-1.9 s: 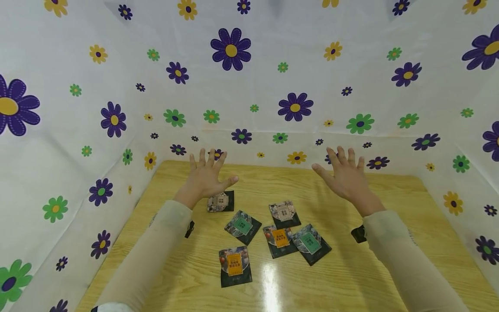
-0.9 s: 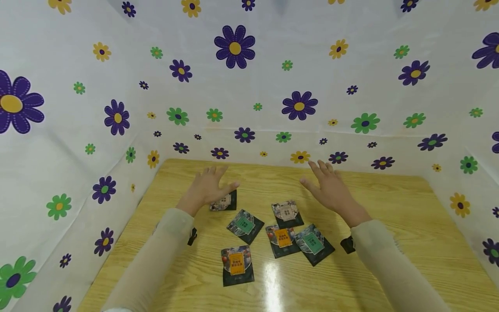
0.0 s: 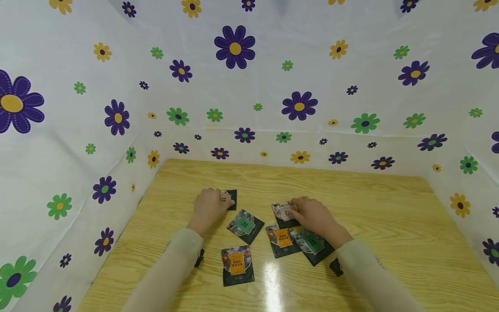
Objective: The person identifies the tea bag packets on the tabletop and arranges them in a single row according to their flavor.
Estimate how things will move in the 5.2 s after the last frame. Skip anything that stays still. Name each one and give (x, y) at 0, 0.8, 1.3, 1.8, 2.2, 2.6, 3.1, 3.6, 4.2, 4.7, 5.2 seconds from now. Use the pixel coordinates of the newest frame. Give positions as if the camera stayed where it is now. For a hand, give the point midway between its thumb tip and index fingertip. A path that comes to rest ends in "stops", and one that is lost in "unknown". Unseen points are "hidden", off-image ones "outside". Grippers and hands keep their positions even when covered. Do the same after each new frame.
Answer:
beige-label tea packet: (227, 199) (221, 196) (222, 192) (210, 183) (206, 179) (205, 179) (205, 179) (205, 179) (206, 179) (205, 179) hidden
beige-label tea packet: (285, 213) (282, 212) (278, 208) (276, 207) (276, 208) (276, 207) (266, 201) (250, 193) (238, 188) (230, 184) (226, 182)
left hand: (229, 201) (221, 194) (223, 191) (211, 182) (206, 178) stops
right hand: (290, 205) (285, 205) (280, 202) (279, 201) (279, 201) (279, 201) (270, 198) (254, 191) (243, 185) (235, 181) (231, 179)

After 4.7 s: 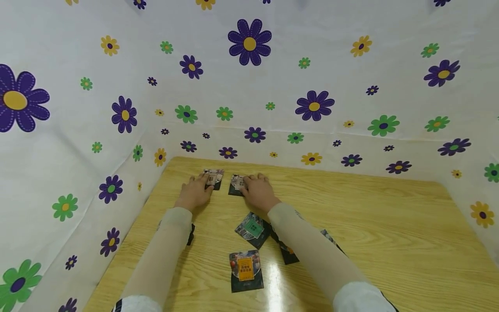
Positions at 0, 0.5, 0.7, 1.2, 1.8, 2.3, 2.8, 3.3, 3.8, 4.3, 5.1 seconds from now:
green-label tea packet: (254, 230) (254, 230) (254, 230) (254, 230) (254, 230) (254, 230) (254, 230) (254, 230) (253, 230) (253, 229) (259, 220)
right hand: (243, 182) (239, 179) (239, 179) (238, 179) (238, 178) (239, 177) (254, 177) (256, 205) (259, 227) (254, 231) (260, 219)

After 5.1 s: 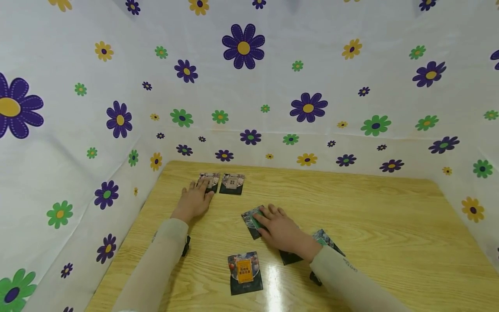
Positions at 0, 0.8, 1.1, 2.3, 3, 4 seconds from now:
green-label tea packet: (257, 222) (260, 210) (260, 206) (259, 190) (258, 186) (258, 185)
right hand: (257, 220) (259, 209) (260, 203) (259, 187) (259, 183) (259, 182)

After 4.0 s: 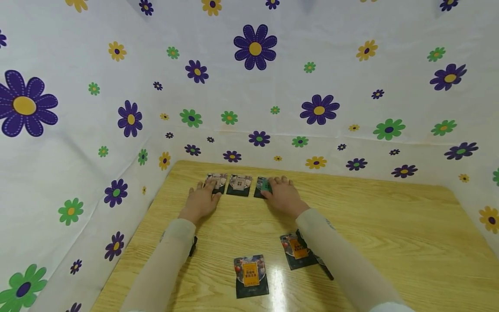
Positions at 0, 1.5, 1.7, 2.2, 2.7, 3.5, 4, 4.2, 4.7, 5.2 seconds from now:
green-label tea packet: hidden (331, 256) (331, 255) (330, 253) (325, 238) (314, 218) (308, 212) (306, 210) (304, 206) (301, 201)
right hand: (267, 184) (329, 239) (329, 246) (330, 246) (326, 233) (315, 215) (309, 208) unknown

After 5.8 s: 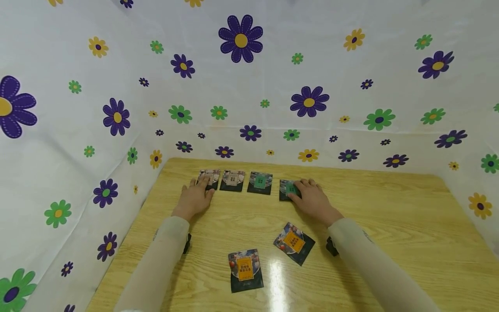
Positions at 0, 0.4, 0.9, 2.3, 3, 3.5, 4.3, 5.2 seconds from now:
orange-label tea packet: (294, 243) (294, 243) (294, 243) (294, 243) (294, 242) (293, 242) (307, 227) (320, 203)
right hand: (292, 187) (290, 184) (288, 182) (290, 188) (294, 227) (293, 239) (305, 224) (318, 200)

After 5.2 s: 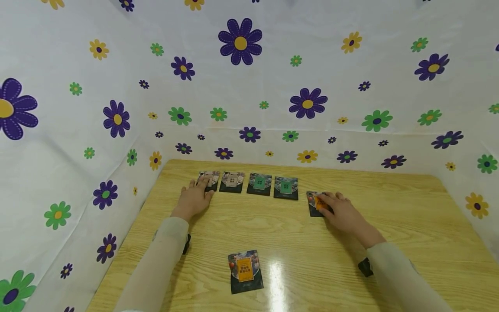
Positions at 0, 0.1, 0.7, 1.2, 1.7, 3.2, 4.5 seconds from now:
orange-label tea packet: (319, 204) (320, 202) (321, 195) stops
orange-label tea packet: (246, 271) (246, 271) (246, 271) (246, 271) (246, 271) (260, 259) (328, 227)
right hand: (317, 201) (317, 200) (317, 192) (316, 189) (275, 218) (261, 256) (327, 226)

